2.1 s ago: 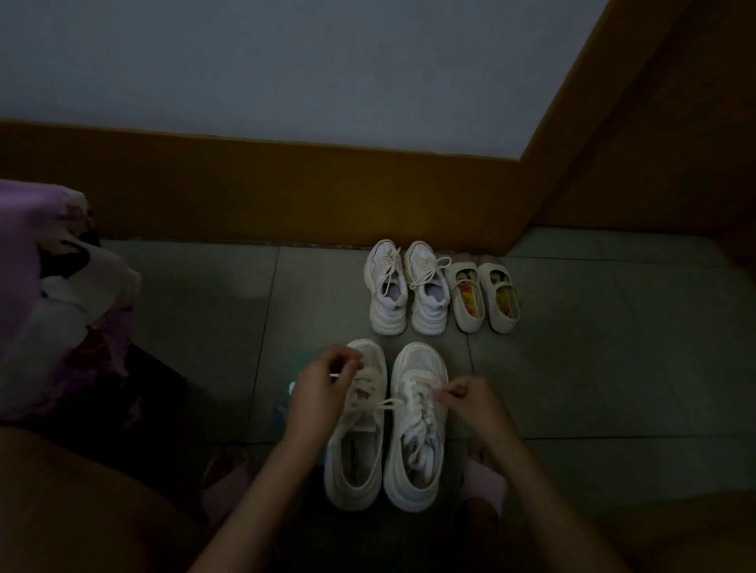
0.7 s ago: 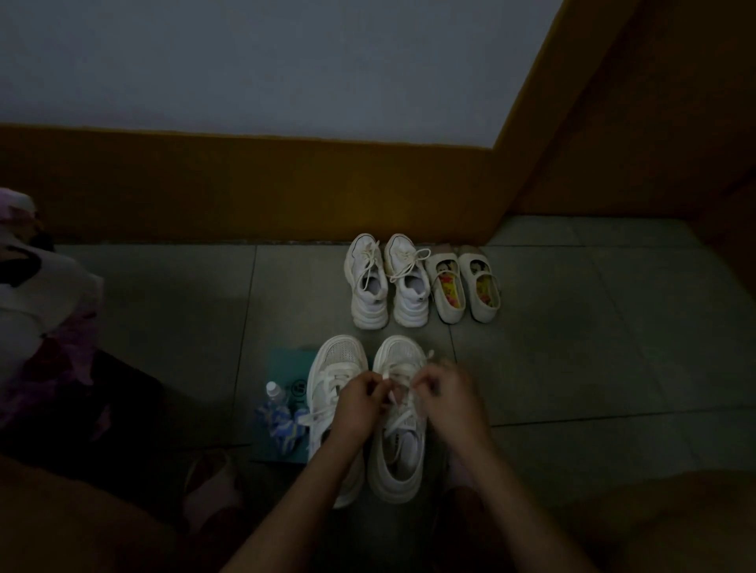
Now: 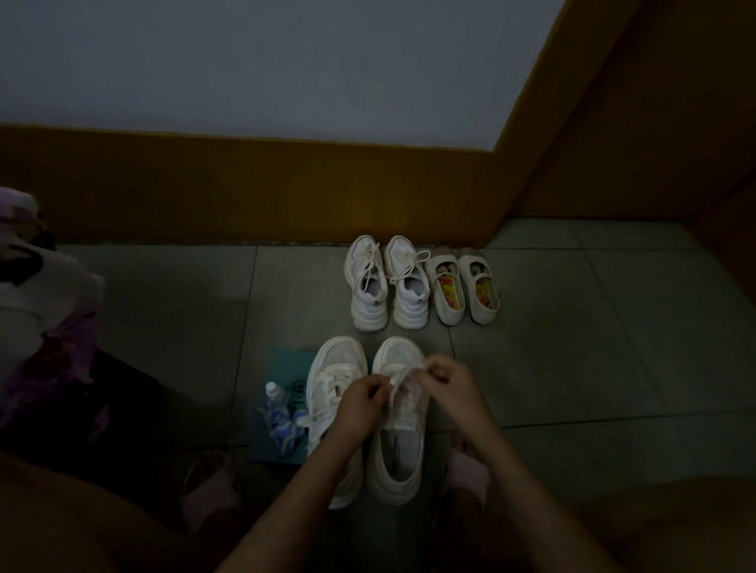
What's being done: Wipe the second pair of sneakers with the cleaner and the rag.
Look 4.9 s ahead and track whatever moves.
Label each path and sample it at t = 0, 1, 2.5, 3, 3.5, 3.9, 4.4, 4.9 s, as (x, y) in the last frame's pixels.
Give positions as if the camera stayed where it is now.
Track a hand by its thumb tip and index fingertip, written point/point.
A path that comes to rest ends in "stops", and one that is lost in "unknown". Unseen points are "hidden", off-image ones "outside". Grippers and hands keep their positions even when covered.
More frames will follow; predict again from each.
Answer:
left hand: (390, 384)/(400, 391) (407, 387)/(404, 395) (404, 397)/(406, 387) (375, 382)/(363, 380) (377, 423)/(369, 420) (389, 367)/(395, 386) (403, 387)/(412, 398) (412, 380)/(414, 396)
right hand: (412, 372)/(412, 378) (416, 409)/(413, 408) (408, 401)/(407, 392) (435, 416)/(435, 414) (430, 409)/(435, 415) (432, 407)/(437, 407) (407, 390)/(411, 388) (412, 374)/(408, 367)

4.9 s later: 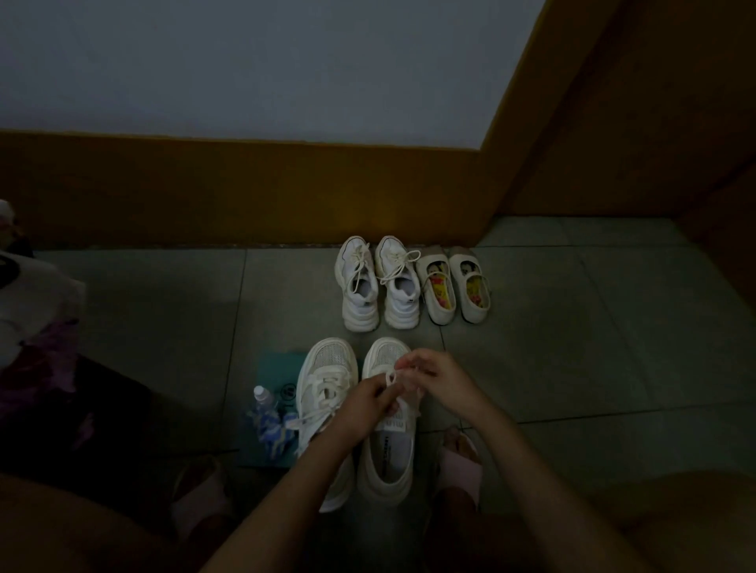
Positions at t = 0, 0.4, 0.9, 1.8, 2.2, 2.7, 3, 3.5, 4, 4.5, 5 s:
left hand: (401, 381)/(403, 397) (400, 377)/(403, 401) (394, 375)/(401, 390) (395, 395)/(397, 391) (395, 393)/(397, 391) (388, 393)/(396, 386) (394, 393)/(398, 387) (364, 393)/(367, 401) (362, 391)/(362, 403) (351, 387)/(314, 376) (349, 404)/(298, 378)
right hand: (401, 375)/(396, 368) (400, 394)/(401, 389) (400, 376)/(405, 377) (400, 401)/(394, 396) (396, 400)/(390, 399) (405, 397)/(399, 388) (406, 400)/(399, 392) (420, 410)/(422, 419) (429, 411)/(426, 418) (358, 395)/(416, 374) (372, 404)/(420, 376)

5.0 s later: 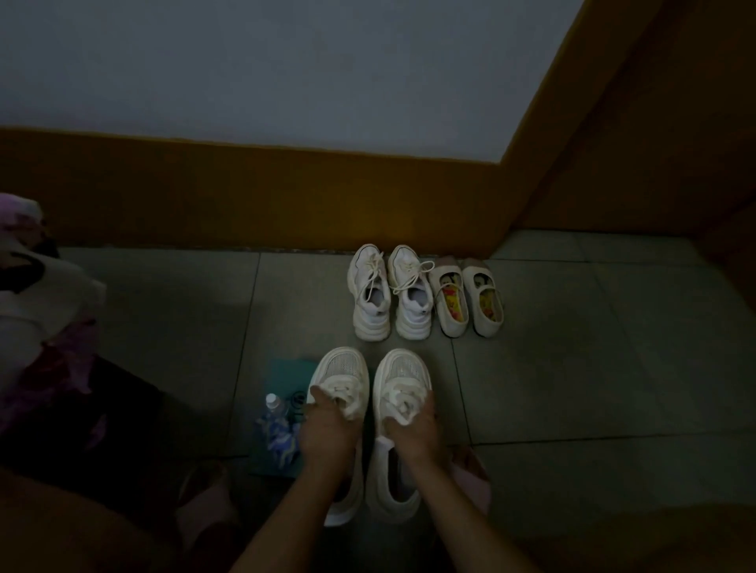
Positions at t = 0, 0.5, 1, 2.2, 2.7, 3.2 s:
white mesh sneaker (left shoe): (337, 434) (341, 421) (328, 353) (277, 286) (279, 286) (277, 280)
white mesh sneaker (right shoe): (399, 434) (404, 419) (390, 349) (317, 278) (319, 279) (315, 272)
left hand: (360, 416)/(310, 387) (344, 393)/(315, 367) (311, 329)/(307, 313) (276, 272)/(266, 261) (280, 273)/(272, 259) (276, 274)/(272, 272)
right hand: (383, 417)/(432, 390) (400, 404)/(418, 387) (392, 328)/(400, 326) (315, 268)/(340, 257) (318, 272)/(339, 258) (311, 272)/(326, 254)

